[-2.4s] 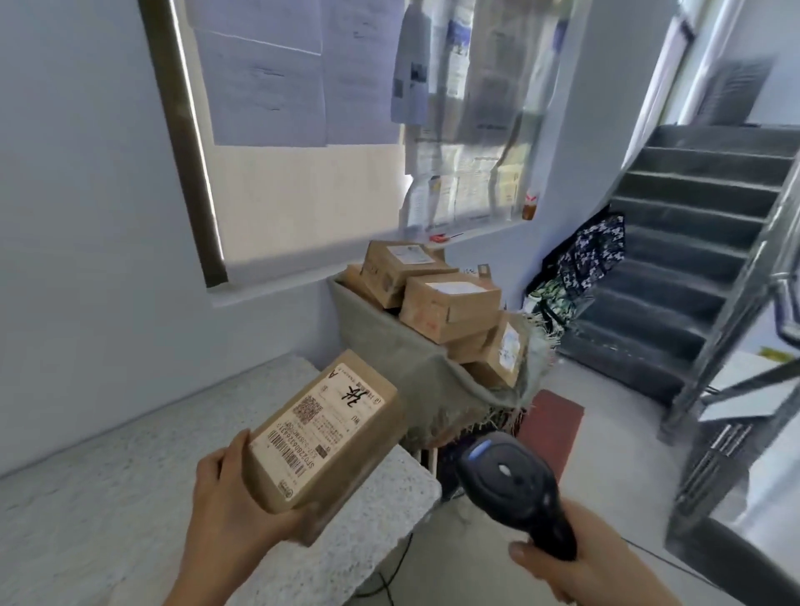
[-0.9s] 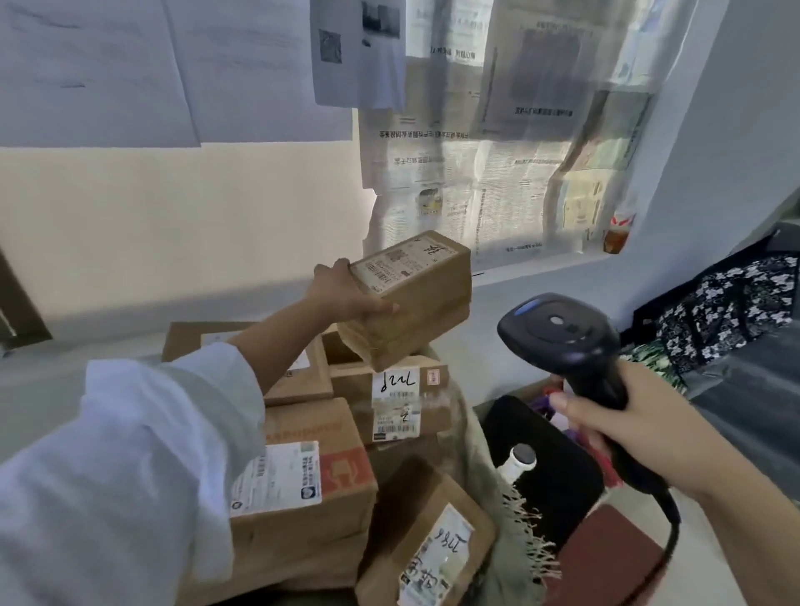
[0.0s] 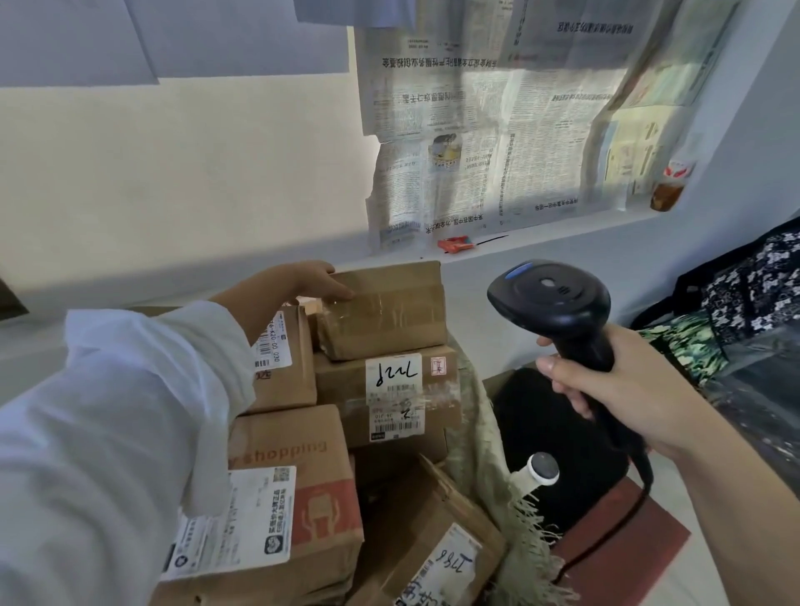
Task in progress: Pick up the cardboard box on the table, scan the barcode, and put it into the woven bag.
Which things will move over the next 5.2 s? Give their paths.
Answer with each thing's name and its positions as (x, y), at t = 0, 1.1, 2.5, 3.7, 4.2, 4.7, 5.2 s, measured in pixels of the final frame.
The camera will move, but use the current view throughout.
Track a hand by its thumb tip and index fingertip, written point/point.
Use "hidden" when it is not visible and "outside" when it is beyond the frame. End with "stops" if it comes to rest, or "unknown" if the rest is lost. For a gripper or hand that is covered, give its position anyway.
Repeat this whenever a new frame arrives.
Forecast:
black barcode scanner: (556, 312) (271, 550) hidden hidden hidden hidden hidden
taped oblong cardboard box: (381, 310) (309, 458) hidden hidden hidden hidden hidden
left hand: (353, 294)/(334, 277) (36, 570)/(35, 503) unknown
right hand: (532, 356)/(533, 344) outside unknown

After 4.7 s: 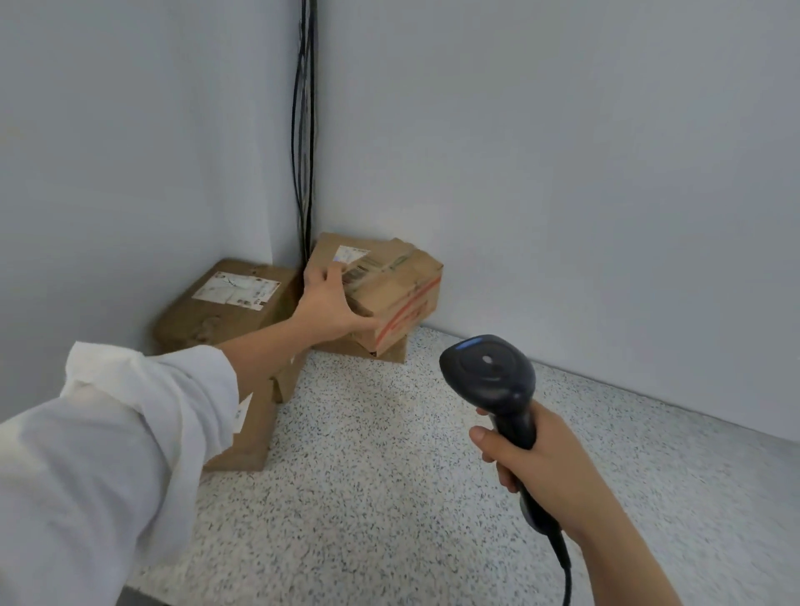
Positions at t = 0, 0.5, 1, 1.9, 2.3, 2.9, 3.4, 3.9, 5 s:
black barcode scanner: (492, 385) (572, 501) (615, 512) (623, 521) (591, 554) (585, 547) (583, 537) (556, 484) outside
small cardboard box with red stripe: (391, 294) (457, 494) (448, 458) (449, 454) (445, 456) (444, 453) (445, 451) (450, 439) (788, 496)
left hand: (386, 322)/(344, 264) (428, 506)/(403, 458) (428, 457)/(390, 424) (405, 457)/(401, 432) (432, 496)/(388, 433) (431, 491)/(388, 429) (431, 488)/(390, 429) (429, 479)/(397, 416) (749, 554)/(707, 416)
right hand: (468, 427)/(477, 419) (549, 549)/(567, 545) (590, 558)/(609, 551) (596, 567)/(618, 566) outside/(606, 602) (575, 604)/(608, 599) (572, 592)/(602, 587) (543, 529)/(564, 523) outside

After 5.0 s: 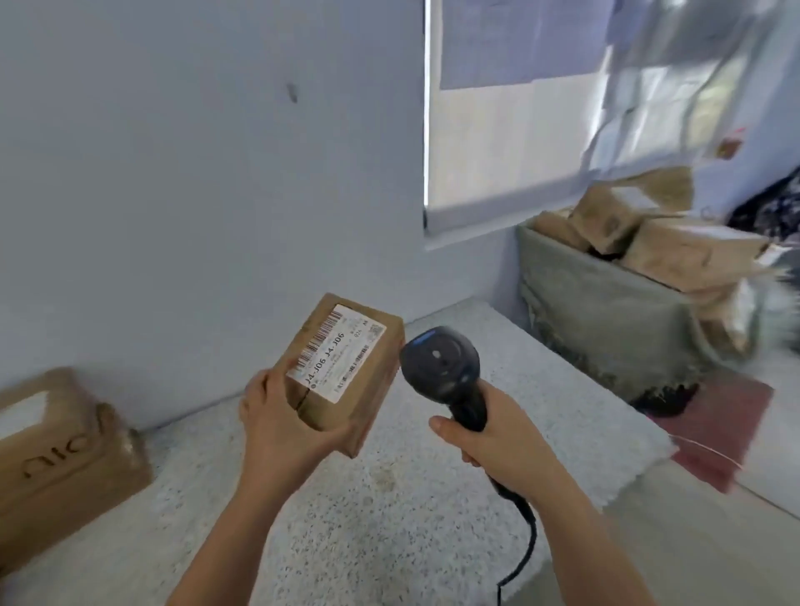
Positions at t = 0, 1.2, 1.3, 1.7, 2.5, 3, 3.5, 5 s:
black barcode scanner: (445, 374) outside outside outside outside outside outside outside
small cardboard box with red stripe: (340, 371) outside outside outside (782, 204) (752, 204) (745, 210) (747, 230)
left hand: (360, 420)/(296, 352) outside outside outside outside/(784, 189) (795, 212)/(745, 186) (789, 222)/(749, 191) (786, 224)/(758, 211)
right hand: (425, 416)/(444, 404) outside outside outside outside outside outside outside

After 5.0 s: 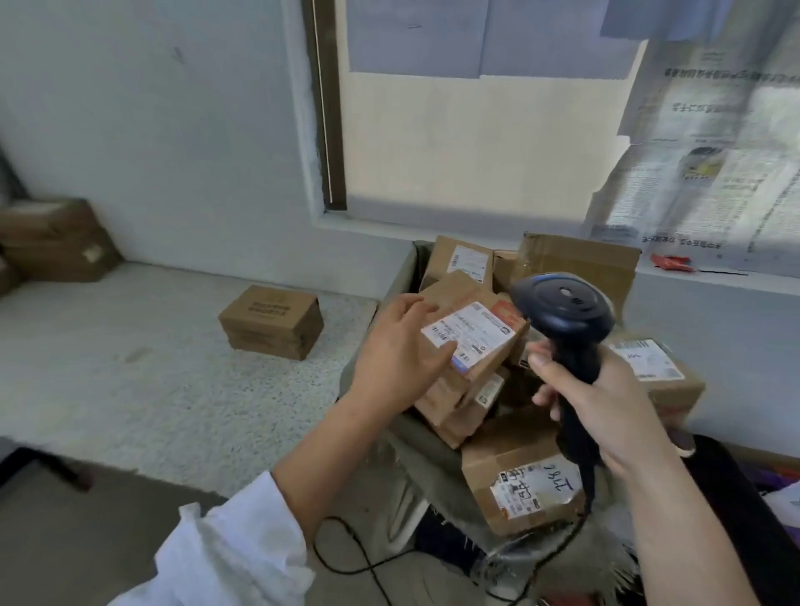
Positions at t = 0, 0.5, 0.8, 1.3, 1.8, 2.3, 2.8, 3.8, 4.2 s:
black barcode scanner: (566, 322) (323, 287) (280, 270) (285, 272) (286, 294) (290, 296) (304, 255) (405, 256) (413, 261)
cardboard box with printed Chinese slogan: (271, 321) (271, 321) (271, 321) (265, 312) (277, 322) (275, 314) (274, 235) (425, 223) (420, 216)
left hand: (451, 341)/(434, 304) (254, 327)/(246, 293) (226, 315)/(217, 291) (240, 314)/(227, 296) (252, 317)/(237, 313) (250, 305)/(257, 319) (253, 239)/(258, 238) (414, 211)/(417, 239) (413, 210)/(414, 243)
right hand: (528, 354)/(529, 347) (293, 317)/(302, 311) (259, 296)/(265, 294) (271, 291)/(276, 291) (270, 306)/(281, 304) (275, 308)/(285, 305) (283, 268)/(292, 269) (369, 267)/(384, 275) (378, 280)/(387, 277)

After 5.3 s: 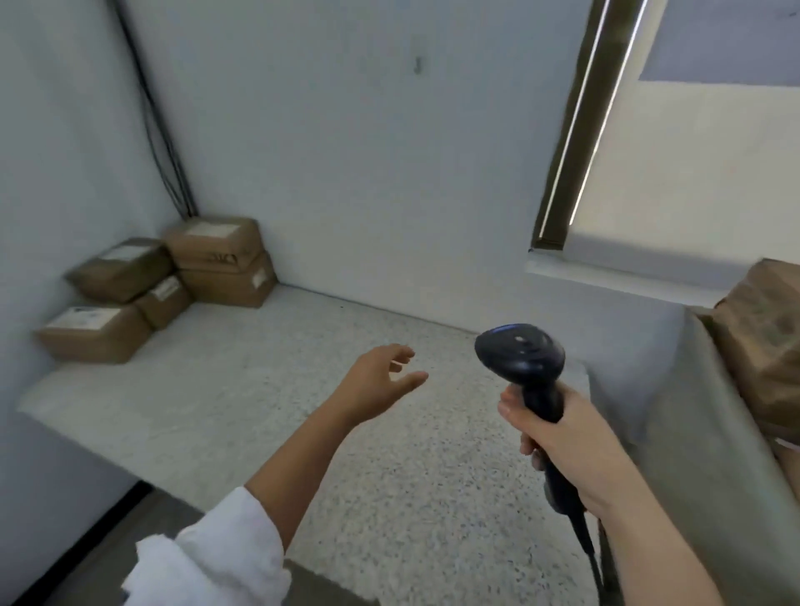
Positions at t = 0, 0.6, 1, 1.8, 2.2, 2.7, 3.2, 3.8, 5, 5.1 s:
black barcode scanner: (525, 365) (204, 343) (172, 278) (184, 234) (210, 233) (228, 235) (244, 261) (261, 289) (247, 329) (247, 329)
flat cardboard box with black letters: (214, 242) (214, 242) (214, 242) (240, 255) (253, 266) (287, 290) (319, 340) (331, 348) (327, 359) (328, 359)
left hand: (427, 371)/(414, 351) (132, 376)/(131, 358) (124, 317)/(121, 303) (186, 232)/(178, 219) (204, 234)/(192, 222) (231, 254)/(228, 234) (250, 312)/(258, 290) (268, 322)/(284, 282) (271, 357)/(266, 306) (270, 357)/(266, 306)
right hand: (493, 402)/(503, 398) (172, 378)/(188, 380) (145, 304)/(158, 308) (166, 250)/(173, 251) (192, 249)/(197, 248) (210, 249)/(216, 251) (223, 275)/(229, 278) (236, 301)/(245, 306) (220, 344)/(226, 348) (220, 343)/(226, 347)

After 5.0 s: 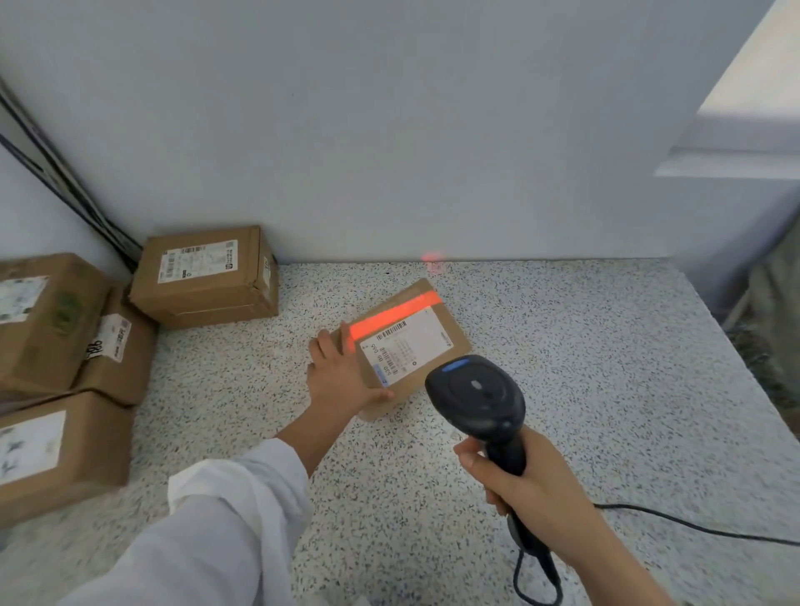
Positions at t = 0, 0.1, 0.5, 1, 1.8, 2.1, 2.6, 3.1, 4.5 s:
black barcode scanner: (480, 407) (480, 407) (477, 411) (476, 414) (597, 427) outside hidden hidden outside
flat cardboard box with black letters: (402, 346) (403, 346) (402, 346) (402, 347) (438, 370) (564, 359) outside outside outside
left hand: (394, 391)/(340, 319) (393, 391)/(340, 320) (392, 391)/(339, 320) (394, 392)/(338, 321) (419, 425)/(388, 338) (544, 433)/(488, 326) outside outside outside
right hand: (457, 452)/(462, 452) (457, 451)/(462, 450) (457, 457)/(462, 456) (455, 461)/(462, 460) (570, 476)/(575, 471) (792, 542)/outside unknown

